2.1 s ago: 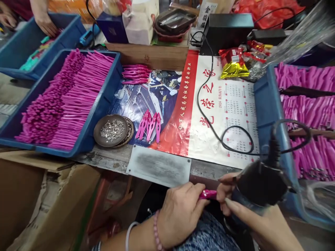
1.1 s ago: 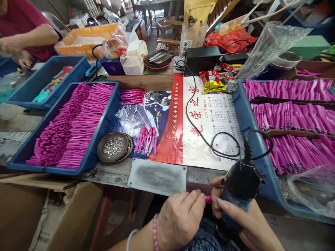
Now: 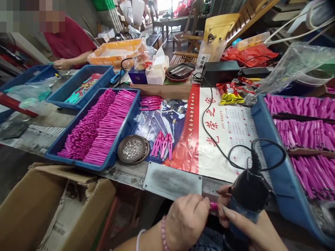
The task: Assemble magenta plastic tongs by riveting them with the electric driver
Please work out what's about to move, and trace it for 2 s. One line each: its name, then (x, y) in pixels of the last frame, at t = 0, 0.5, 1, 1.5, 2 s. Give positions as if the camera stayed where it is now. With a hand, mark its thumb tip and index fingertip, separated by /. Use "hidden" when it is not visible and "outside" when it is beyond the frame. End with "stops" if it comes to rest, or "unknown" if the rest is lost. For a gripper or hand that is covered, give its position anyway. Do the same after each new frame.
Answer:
left hand: (207, 207)/(211, 204) (210, 209)/(213, 199) (213, 210)/(216, 206) (212, 207)/(212, 208) (211, 207)/(215, 202)
right hand: (223, 204)/(221, 193) (225, 204)/(222, 192) (230, 206)/(226, 194) stops

